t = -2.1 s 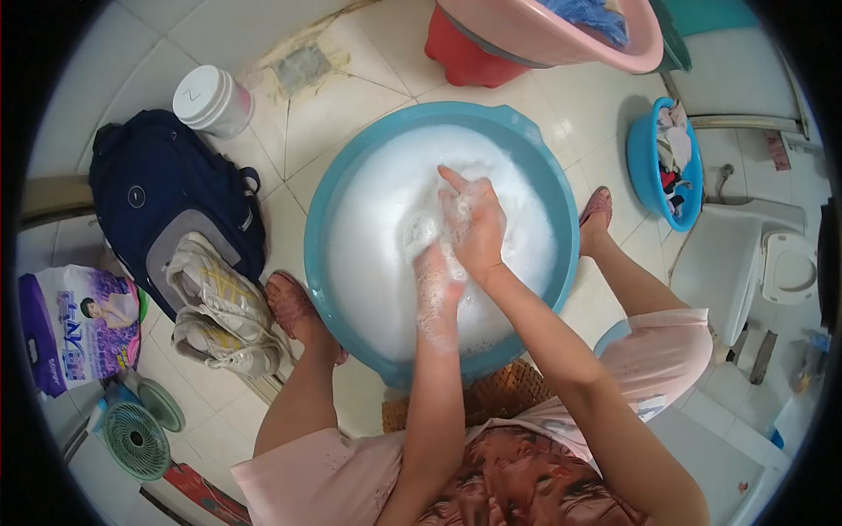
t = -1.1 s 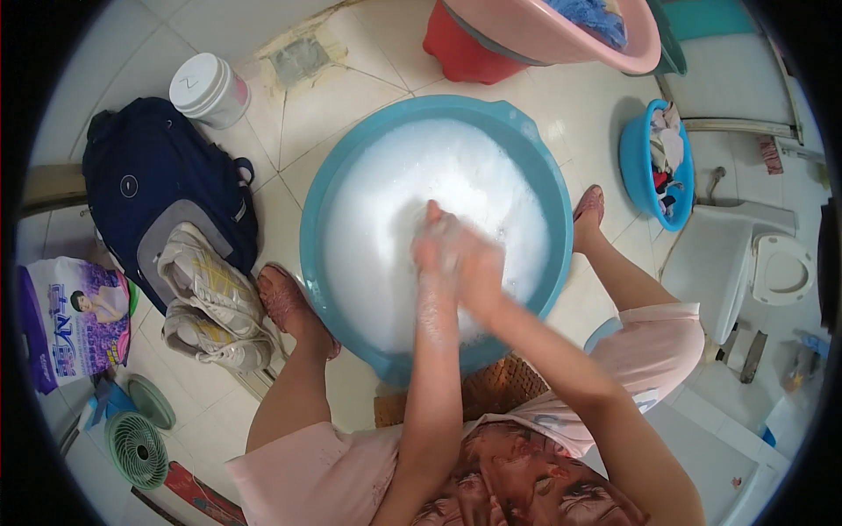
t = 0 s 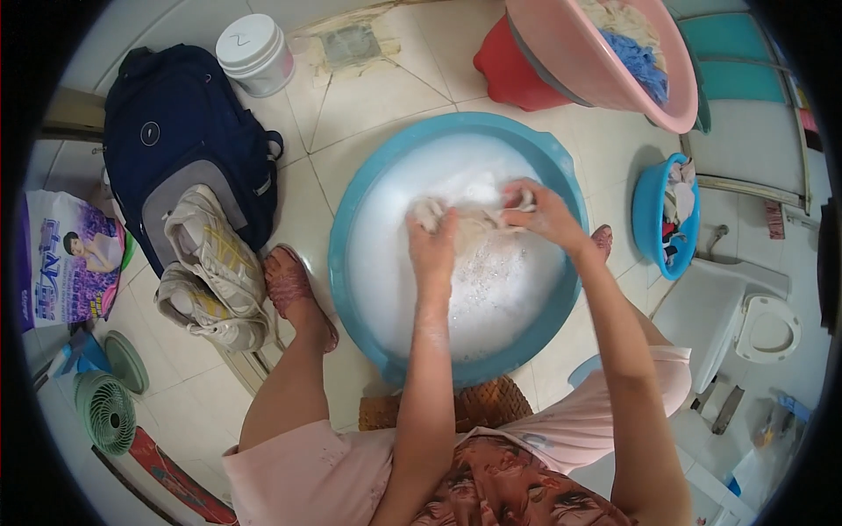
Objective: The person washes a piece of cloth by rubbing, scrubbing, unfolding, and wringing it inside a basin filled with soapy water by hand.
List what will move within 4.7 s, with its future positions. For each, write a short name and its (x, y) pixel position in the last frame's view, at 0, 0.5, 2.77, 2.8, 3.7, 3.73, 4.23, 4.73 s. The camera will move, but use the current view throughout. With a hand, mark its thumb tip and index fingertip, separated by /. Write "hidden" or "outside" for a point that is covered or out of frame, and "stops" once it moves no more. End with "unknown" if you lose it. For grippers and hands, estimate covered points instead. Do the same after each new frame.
beige cloth: (471, 221) (458, 239) (529, 283) (530, 282) (492, 283) (481, 278) (460, 273) (508, 282)
left hand: (448, 216)/(430, 207) (440, 229)/(439, 225) (482, 280)/(488, 259) (486, 273)/(498, 258) (473, 241)/(486, 249) (473, 239)/(485, 247) (463, 241)/(476, 235) (488, 244)/(503, 245)
right hand: (504, 221)/(505, 191) (498, 218)/(494, 210) (607, 256)/(590, 240) (602, 248)/(584, 232) (490, 284)/(497, 268) (483, 300)/(489, 285) (474, 318)/(481, 313) (537, 233)/(529, 236)

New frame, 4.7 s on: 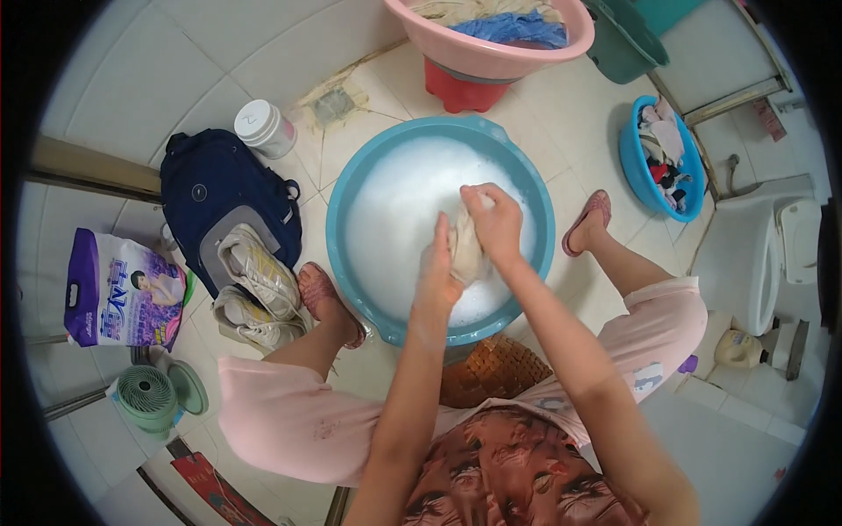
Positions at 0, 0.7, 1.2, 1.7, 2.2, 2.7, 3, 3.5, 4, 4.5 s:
beige cloth: (464, 245) (453, 244) (434, 264) (459, 257) (465, 231) (449, 269) (452, 255) (461, 255) (426, 247) (427, 232)
left hand: (434, 216)/(457, 218) (428, 225)/(445, 215) (438, 241)/(433, 231) (435, 222)/(450, 229) (424, 226)/(426, 215) (434, 232)/(450, 226) (440, 229)/(456, 234) (444, 230)/(462, 227) (400, 226)/(387, 208) (405, 245)/(379, 253)
right hand: (468, 193)/(469, 201) (474, 229)/(475, 211) (423, 277)/(429, 273) (455, 207)/(467, 214) (497, 217)/(502, 207) (443, 239)/(452, 237) (446, 230)/(454, 229) (451, 205)/(448, 189) (475, 283)/(444, 245) (463, 220)/(458, 214)

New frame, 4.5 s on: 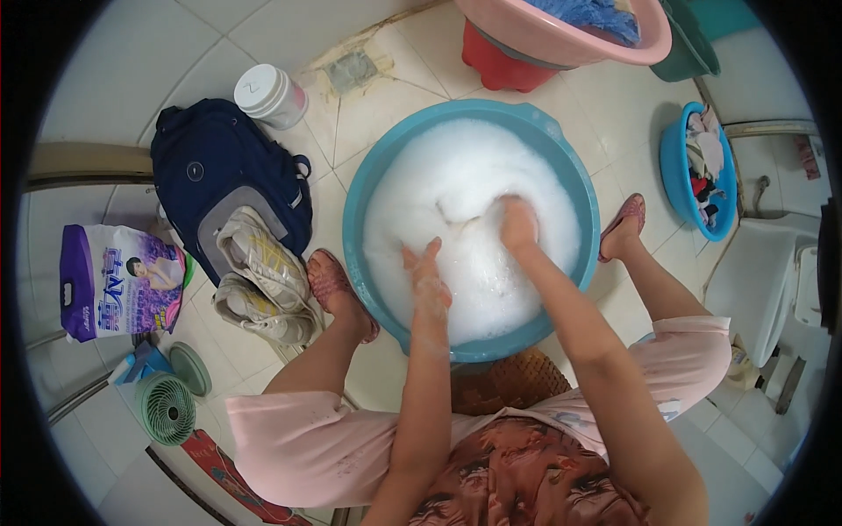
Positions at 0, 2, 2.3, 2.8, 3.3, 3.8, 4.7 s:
beige cloth: (460, 221) (480, 250) (472, 244) (483, 250) (449, 240) (471, 242) (471, 239)
left hand: (438, 239)/(407, 241) (455, 220)/(467, 212) (436, 215)/(457, 207) (465, 234)/(472, 222) (432, 241)/(448, 228) (436, 225)/(463, 208) (469, 247)/(481, 226)
right hand: (501, 212)/(496, 204) (502, 233)/(497, 223) (489, 285)/(479, 246) (478, 241)/(477, 229) (443, 280)/(453, 273) (498, 220)/(499, 224) (478, 264)/(486, 249)

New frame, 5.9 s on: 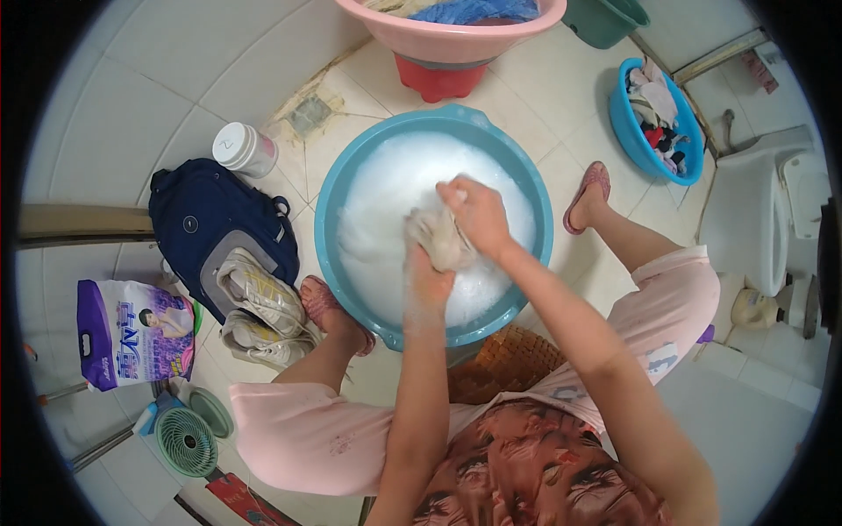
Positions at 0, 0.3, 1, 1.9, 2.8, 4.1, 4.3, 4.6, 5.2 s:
beige cloth: (441, 237) (437, 243) (411, 261) (413, 247) (420, 240) (398, 252) (424, 250) (420, 240) (419, 236)
left hand: (401, 230)/(421, 213) (400, 228)/(424, 210) (394, 250)/(411, 239) (425, 244)/(433, 232) (407, 223)/(421, 203) (404, 239)/(419, 231) (415, 234)/(430, 230) (399, 234)/(417, 218) (380, 230)/(387, 219)
right hand: (442, 192)/(448, 202) (445, 219)/(436, 218) (436, 305)/(425, 282) (426, 239)/(439, 243) (445, 279)/(434, 256) (409, 275)/(422, 282) (425, 227)/(437, 229) (451, 197)/(447, 214) (471, 227)/(460, 202)

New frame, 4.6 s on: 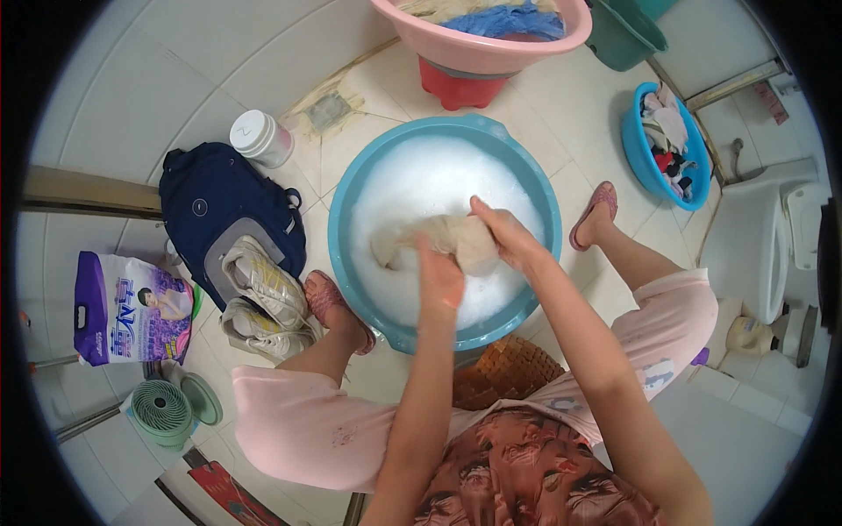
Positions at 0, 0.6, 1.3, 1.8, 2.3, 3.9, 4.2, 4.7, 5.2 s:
beige cloth: (441, 241) (441, 237) (429, 259) (427, 246) (444, 244) (427, 240) (406, 250) (468, 191) hidden
left hand: (420, 233)/(439, 219) (403, 227)/(412, 216) (427, 224)/(440, 232) (442, 227)/(461, 232) (446, 233)/(460, 234) (430, 234)/(427, 234) (435, 252)/(435, 256) (488, 263)/(467, 253) (432, 257)/(433, 262)
right hand: (476, 202)/(469, 218) (493, 233)/(483, 208) (438, 284)/(451, 277) (452, 253)/(466, 257) (459, 232)/(474, 241) (477, 217)/(483, 210) (499, 234)/(497, 226) (495, 185)/(479, 159) (464, 249)/(456, 247)

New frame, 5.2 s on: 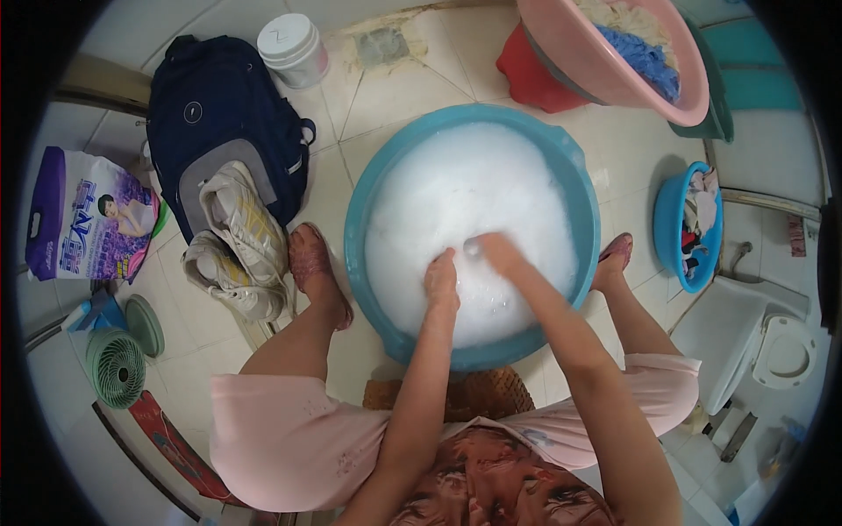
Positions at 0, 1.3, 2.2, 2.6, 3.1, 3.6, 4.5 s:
beige cloth: hidden (508, 254) (487, 225) (468, 256) (467, 213) (452, 278) (499, 251)
left hand: (451, 247)/(446, 249) (501, 228)/(516, 222) (479, 215)/(473, 203) (465, 225)/(465, 209) (458, 220)/(456, 217) (438, 239)/(471, 232) (488, 224)/(499, 218)
right hand: (482, 247)/(473, 240) (518, 241)/(519, 241) (513, 206)/(517, 199) (482, 297)/(480, 299) (507, 219)/(510, 213) (447, 308)/(462, 277) (518, 219)/(524, 221)

